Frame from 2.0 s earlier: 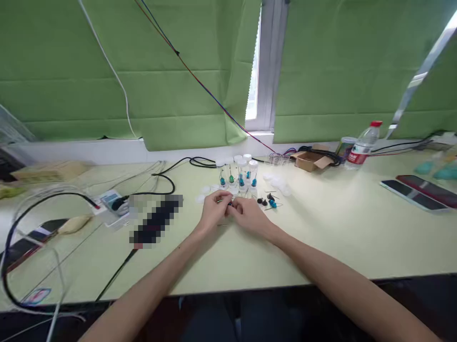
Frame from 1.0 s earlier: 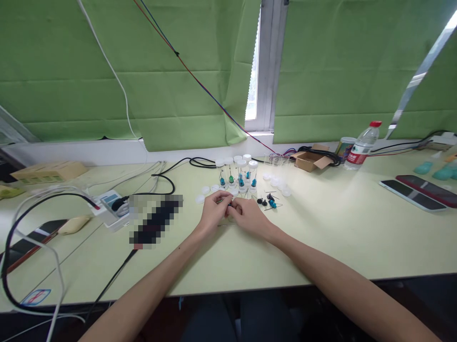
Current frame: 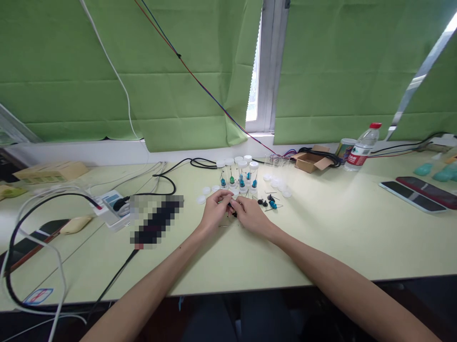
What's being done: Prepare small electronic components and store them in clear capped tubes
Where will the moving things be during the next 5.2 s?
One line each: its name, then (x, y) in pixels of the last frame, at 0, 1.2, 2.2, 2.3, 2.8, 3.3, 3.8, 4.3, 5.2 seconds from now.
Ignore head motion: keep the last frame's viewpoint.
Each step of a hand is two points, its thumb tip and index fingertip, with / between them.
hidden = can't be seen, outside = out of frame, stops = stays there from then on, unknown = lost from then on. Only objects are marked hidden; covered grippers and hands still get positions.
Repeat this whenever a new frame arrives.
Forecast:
right hand: (233, 201)/(234, 213) (235, 193)/(241, 207) (235, 199)/(239, 200) (235, 199)/(239, 201) (237, 192)/(241, 209) (234, 196)/(238, 198) (234, 199)/(238, 201) (233, 197)/(238, 205) (233, 199)/(238, 196)

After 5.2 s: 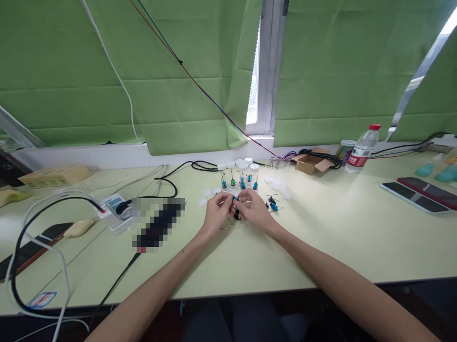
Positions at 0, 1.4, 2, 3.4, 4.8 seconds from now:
teal component with wire leads: (236, 199) (237, 197) (238, 200) (238, 206) (240, 207)
right hand: (235, 202)/(240, 198) (235, 199)/(241, 199) (236, 195)/(242, 207) (249, 190)/(251, 199) (244, 194)/(242, 193)

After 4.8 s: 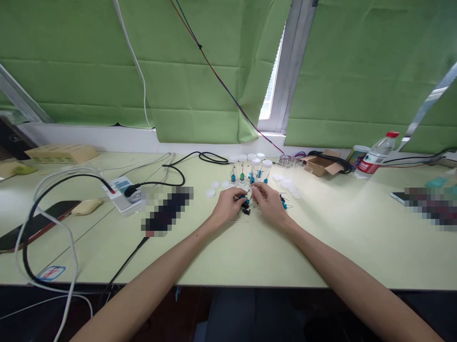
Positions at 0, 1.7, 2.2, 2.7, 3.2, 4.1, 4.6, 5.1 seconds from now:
teal component with wire leads: (247, 201) hidden (245, 196) hidden hidden (244, 198) (249, 194) (258, 186)
clear plastic tube: hidden hidden hidden (322, 174) (258, 175) (225, 192) (237, 193) (244, 197)
left hand: (246, 198)/(249, 196) (298, 182)/(302, 177) (312, 180)/(308, 180) (324, 176)/(320, 177) (262, 180)/(254, 185) (232, 191)/(225, 176) (241, 197)/(241, 181) (247, 205)/(252, 187)

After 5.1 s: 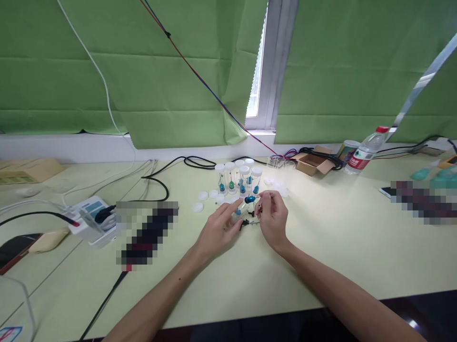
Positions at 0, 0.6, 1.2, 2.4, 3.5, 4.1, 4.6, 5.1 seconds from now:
teal component with wire leads: (250, 199) (247, 209) (238, 218) (235, 220) (229, 225) stops
right hand: (266, 194)/(260, 198) (265, 189)/(261, 201) (250, 197)/(253, 208) (247, 199)/(250, 206) (243, 202)/(251, 212) (242, 207)/(248, 211) (243, 210)/(249, 212) (243, 206)/(245, 212)

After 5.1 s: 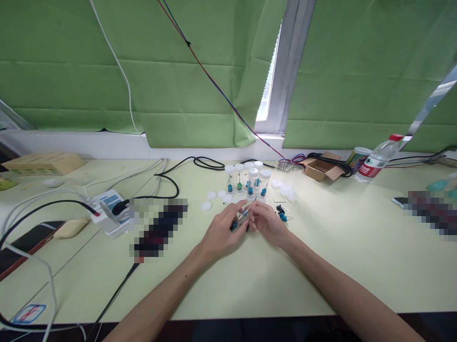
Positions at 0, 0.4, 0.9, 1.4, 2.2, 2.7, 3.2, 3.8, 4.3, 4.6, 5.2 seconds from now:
teal component with wire leads: (235, 224) (232, 220) (238, 209) (257, 207) (260, 215) (262, 221) (257, 224) (254, 227) stops
clear plastic tube: (241, 219) (238, 215) (242, 208) (257, 205) (257, 210) (257, 215) (250, 215) (247, 220) stops
white tube cap: hidden hidden hidden hidden hidden hidden (233, 198) (231, 201) (234, 204) (234, 205) (237, 207)
left hand: (245, 222)/(248, 202) (242, 218)/(242, 197) (242, 215)/(240, 196) (232, 211)/(233, 204) (236, 215)/(239, 217) (238, 212)/(241, 215) (236, 204)/(236, 203) (228, 198)/(234, 196) (238, 205)/(237, 203) (238, 206)/(236, 207) (241, 208)/(243, 204)
right hand: (251, 206)/(253, 213) (244, 217)/(244, 207) (246, 214)/(247, 202) (254, 208)/(255, 198) (251, 208)/(253, 198) (249, 209)/(249, 201) (243, 214)/(243, 207) (237, 221)/(236, 215) (240, 215)/(240, 210) (240, 216)/(241, 207) (240, 219)/(239, 208)

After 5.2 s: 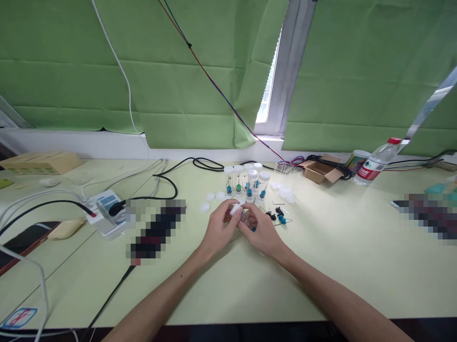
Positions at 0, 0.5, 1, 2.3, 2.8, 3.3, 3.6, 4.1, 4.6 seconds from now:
teal component with wire leads: (253, 229) (251, 230) (245, 227) (245, 227) (244, 224) (242, 213) stops
white tube cap: (236, 209) (235, 211) (226, 205) (228, 207) (230, 211) (232, 215) (237, 220) stops
left hand: (240, 210)/(242, 206) (243, 211)/(237, 209) (236, 205)/(227, 202) (238, 208)/(231, 203) (240, 215)/(234, 206) (241, 218)/(237, 207) (243, 222)/(242, 211) stops
right hand: (239, 221)/(238, 210) (239, 224)/(239, 209) (251, 207)/(248, 205) (255, 211)/(253, 215) (250, 210)/(252, 215) (259, 198)/(260, 203) (265, 196)/(265, 201) (256, 212)/(253, 215) (253, 213)/(245, 211)

